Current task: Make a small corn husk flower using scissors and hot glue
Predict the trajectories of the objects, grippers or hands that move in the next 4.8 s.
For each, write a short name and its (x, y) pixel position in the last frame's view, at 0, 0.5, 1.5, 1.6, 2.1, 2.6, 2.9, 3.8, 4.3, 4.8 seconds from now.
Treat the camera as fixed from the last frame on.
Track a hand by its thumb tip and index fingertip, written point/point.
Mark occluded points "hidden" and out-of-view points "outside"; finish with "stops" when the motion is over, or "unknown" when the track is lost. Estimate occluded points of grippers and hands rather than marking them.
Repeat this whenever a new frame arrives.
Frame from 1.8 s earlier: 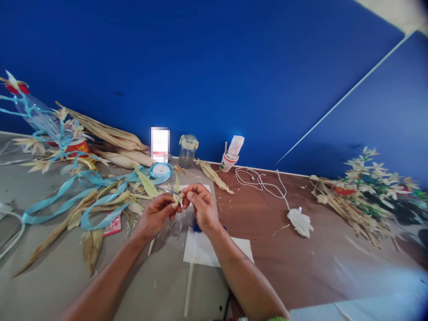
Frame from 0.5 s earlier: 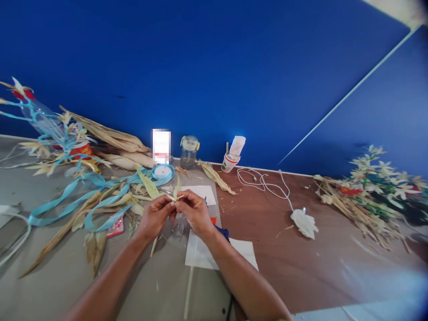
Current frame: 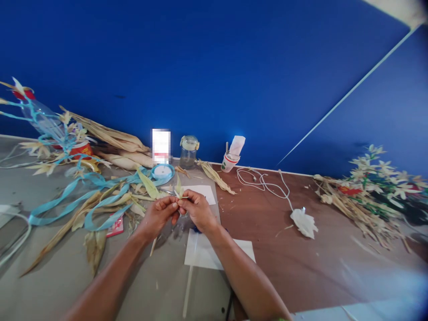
left hand: (179, 204)/(181, 208) (178, 202)/(177, 205) (182, 205)/(179, 210) (182, 205)/(179, 210) (179, 201)/(176, 206) (179, 202)/(178, 205) (179, 203)/(181, 204) (181, 204)/(180, 210) (178, 202)/(180, 199) (180, 203)/(179, 200)

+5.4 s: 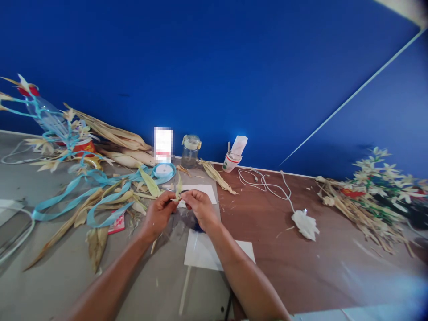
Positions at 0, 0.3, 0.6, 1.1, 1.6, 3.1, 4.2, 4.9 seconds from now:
right hand: (183, 194)/(184, 199) (183, 196)/(184, 201) (183, 198)/(184, 201) (184, 201)/(184, 202) (185, 202)/(185, 204) (197, 187)/(195, 194) (180, 197)/(183, 203) (185, 191)/(184, 198)

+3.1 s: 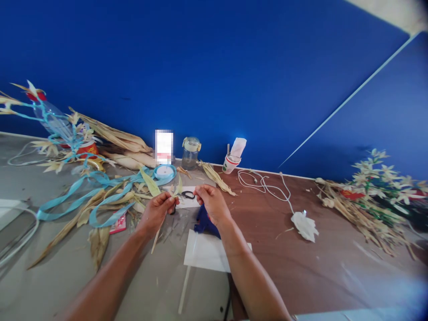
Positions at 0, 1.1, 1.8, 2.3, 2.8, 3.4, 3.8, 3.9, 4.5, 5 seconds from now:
left hand: (176, 198)/(175, 201) (175, 198)/(176, 200) (174, 197)/(175, 199) (175, 198)/(176, 199) (170, 196)/(171, 193) (172, 200)/(176, 199) (171, 200)/(175, 201) stops
right hand: (196, 187)/(195, 194) (180, 197)/(183, 203) (184, 191)/(184, 198) (178, 199)/(181, 201) (182, 196)/(181, 197) (181, 199)/(175, 200) stops

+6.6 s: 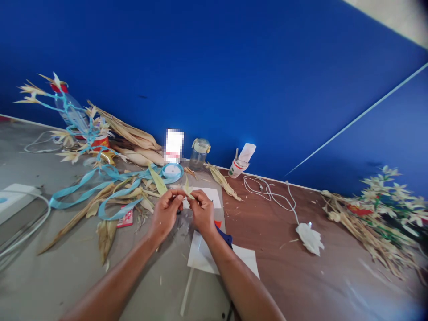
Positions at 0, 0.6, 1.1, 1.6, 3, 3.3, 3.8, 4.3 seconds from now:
small corn husk flower: (187, 195) (189, 197) (187, 198) (188, 197) (188, 199) (190, 200) (193, 205) (174, 195)
left hand: (184, 195)/(184, 195) (189, 199)/(189, 199) (187, 197)/(186, 201) (188, 200)/(189, 199) (189, 202)/(191, 204) (189, 203)/(191, 207) (195, 209)/(194, 213) (173, 188)/(171, 190)
right hand: (189, 197)/(187, 199) (188, 199)/(190, 200) (195, 195)/(194, 196) (193, 196)/(193, 198) (193, 196)/(195, 200) (201, 187)/(196, 195) (193, 197)/(195, 200) (204, 191)/(203, 192)

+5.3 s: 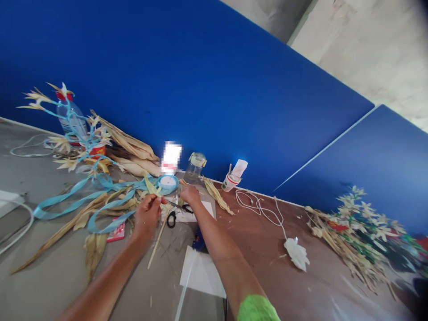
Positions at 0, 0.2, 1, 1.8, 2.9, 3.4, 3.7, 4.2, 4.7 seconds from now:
small corn husk flower: (163, 205) (163, 204) (170, 205) (174, 206) (168, 205) stops
pale green corn husk strip: hidden hidden (185, 201) (188, 207) (184, 202) (172, 194) (173, 194) (174, 194) (170, 191)
left hand: (163, 197)/(163, 200) (162, 197)/(163, 201) (184, 210)/(178, 215) (189, 215)/(181, 220) (179, 205)/(174, 209) (168, 199)/(163, 203) unknown

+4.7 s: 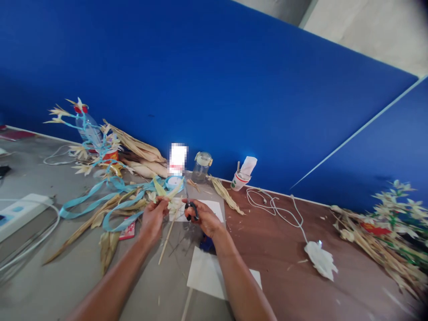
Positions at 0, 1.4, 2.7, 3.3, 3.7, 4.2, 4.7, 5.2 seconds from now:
pale green corn husk strip: (175, 192) (171, 199) (172, 201) (183, 209) (188, 209) (184, 205) (186, 207) (187, 211)
black-handled scissors: (189, 206) (180, 212) (182, 210) (197, 197) (203, 198) (195, 201) stops
left hand: (171, 198)/(166, 203) (169, 199)/(167, 205) (168, 198)/(165, 203) (184, 209)/(181, 214) (186, 208)/(185, 209) (183, 205)/(178, 205) (185, 208)/(182, 213) (184, 207)/(182, 210)
right hand: (187, 209)/(183, 202) (177, 219)/(173, 213) (176, 219)/(176, 216) (186, 207)/(191, 197) (193, 201)/(199, 195) (185, 206)/(191, 198) stops

